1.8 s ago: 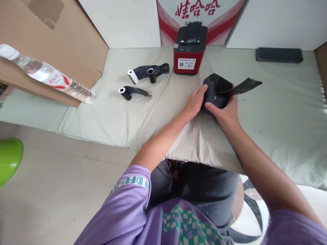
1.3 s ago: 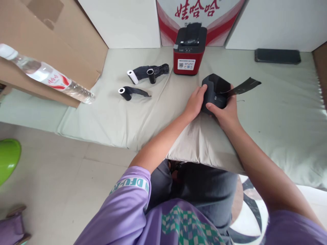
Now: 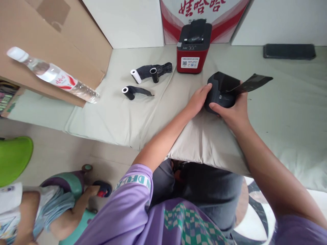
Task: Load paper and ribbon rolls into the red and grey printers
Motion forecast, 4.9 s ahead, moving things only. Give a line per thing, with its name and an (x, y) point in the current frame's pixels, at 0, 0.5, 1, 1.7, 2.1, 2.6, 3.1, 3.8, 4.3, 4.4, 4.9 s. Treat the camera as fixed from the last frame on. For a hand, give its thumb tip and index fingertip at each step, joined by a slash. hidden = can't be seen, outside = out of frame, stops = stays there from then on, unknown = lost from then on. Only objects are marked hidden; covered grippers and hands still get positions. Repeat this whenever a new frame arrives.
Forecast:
grey portable printer: (221, 92) (220, 93) (217, 90) (225, 89) (222, 88) (213, 90) stops
black roll with printed trailing strip: (252, 84) (254, 87) (253, 85) (251, 88) (250, 90) (248, 90) (246, 88) (248, 88) (250, 89) (251, 89) (253, 89)
left hand: (211, 79)/(214, 94) (211, 81)/(210, 96) (213, 81)/(203, 96) (213, 83)/(205, 80) (206, 81)/(203, 70) (194, 82)/(206, 73) (204, 84)/(208, 84) (198, 82)/(210, 76) (198, 87)/(208, 73) (198, 88)/(208, 73) (193, 88)/(206, 72)
right hand: (208, 105)/(227, 85) (209, 104)/(224, 84) (217, 100)/(221, 92) (250, 83)/(219, 88) (240, 86)/(215, 90) unknown

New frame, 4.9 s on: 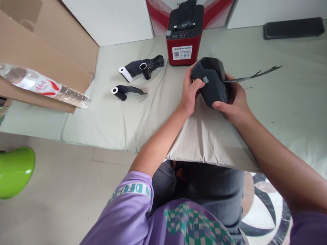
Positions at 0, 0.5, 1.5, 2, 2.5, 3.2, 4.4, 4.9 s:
grey portable printer: (210, 81) (210, 82) (217, 81) (218, 80) (219, 80) (218, 82) (212, 86) (222, 79)
black roll with printed trailing strip: (256, 75) (254, 74) (247, 77) (242, 79) (245, 79) (255, 69) (247, 71) (240, 78)
left hand: (187, 80)/(201, 61) (194, 79)/(203, 67) unknown
right hand: (211, 104)/(218, 77) (209, 105)/(217, 77) (203, 102)/(225, 72) (203, 102)/(226, 71) (203, 102)/(227, 69) (207, 97)/(222, 83) (210, 92)/(214, 91) (209, 104)/(229, 66)

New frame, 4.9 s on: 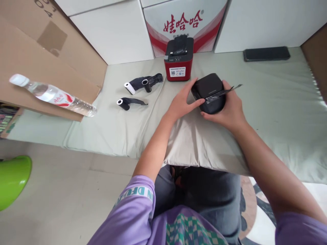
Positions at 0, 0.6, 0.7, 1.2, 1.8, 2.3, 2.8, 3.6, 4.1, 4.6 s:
grey portable printer: (209, 93) (202, 101) (202, 101) (201, 99) (200, 98) (199, 99) (206, 99) (202, 103) stops
black roll with printed trailing strip: (224, 93) (207, 96) (207, 98) (198, 101) (190, 109) (200, 105) (202, 86) (203, 86) (202, 85) (201, 84)
left hand: (205, 99)/(198, 79) (196, 107)/(194, 94) (195, 107)/(193, 94) (193, 107)/(195, 89) (193, 106)/(197, 82) (199, 97)/(200, 85) (202, 114)/(202, 87) (206, 106)/(200, 92) (201, 106)/(198, 92) (201, 105)/(198, 92)
right hand: (201, 114)/(215, 84) (198, 120)/(206, 90) (198, 120)/(205, 90) (199, 116)/(207, 88) (198, 116)/(203, 88) (199, 115)/(203, 87) (201, 113)/(212, 88) (200, 115)/(205, 98) stops

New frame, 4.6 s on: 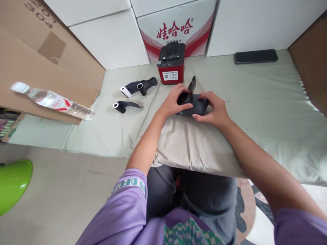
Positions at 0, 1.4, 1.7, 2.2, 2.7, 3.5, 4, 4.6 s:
grey portable printer: (193, 105) (191, 104) (191, 104) (193, 103) (203, 93) stops
black roll with printed trailing strip: (192, 87) (189, 85) (188, 84) (185, 84) (216, 74) (216, 76) stops
left hand: (193, 106)/(190, 95) (194, 102)/(190, 97) (194, 101)/(190, 95) (188, 92)/(190, 94) (190, 98)/(194, 93) (193, 95)/(196, 89) (194, 95)/(195, 90) (194, 97)/(198, 87)
right hand: (192, 116)/(196, 100) (191, 115)/(195, 100) (190, 116)/(195, 99) (192, 112)/(198, 98) (208, 95)/(215, 89) stops

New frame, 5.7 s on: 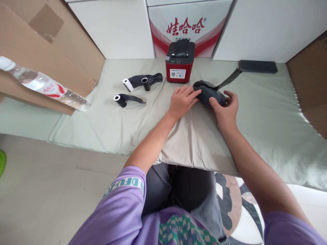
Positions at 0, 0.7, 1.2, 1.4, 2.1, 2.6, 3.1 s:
grey portable printer: (209, 95) (195, 98) (195, 99) (194, 97) (193, 98) (193, 100) (193, 101)
black roll with printed trailing strip: (229, 79) (200, 90) (195, 96) (195, 96) (192, 94) (192, 96) (194, 102)
left hand: (200, 98)/(200, 91) (182, 101)/(187, 92) (187, 93)/(185, 94) (187, 86)/(189, 83) (185, 88)/(187, 88) (185, 88)/(187, 89) (187, 91)/(189, 90)
right hand: (209, 100)/(222, 92) (184, 110)/(206, 93) (183, 112)/(201, 97) (183, 113)/(200, 98) (201, 93)/(196, 93) (194, 96)/(192, 93) (193, 97)/(191, 95)

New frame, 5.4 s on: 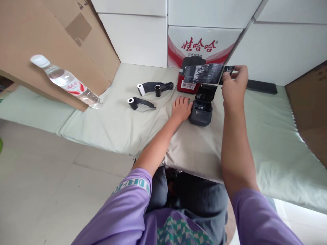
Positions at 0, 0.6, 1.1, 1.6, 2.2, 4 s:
black roll with printed trailing strip: (215, 73) (221, 74) (225, 75) (221, 78) (223, 76) (185, 86)
left hand: (191, 103)/(191, 100) (190, 104)/(189, 101) (190, 103)/(192, 102) (191, 105)/(192, 100) (190, 104)/(192, 101) (179, 87)/(181, 88)

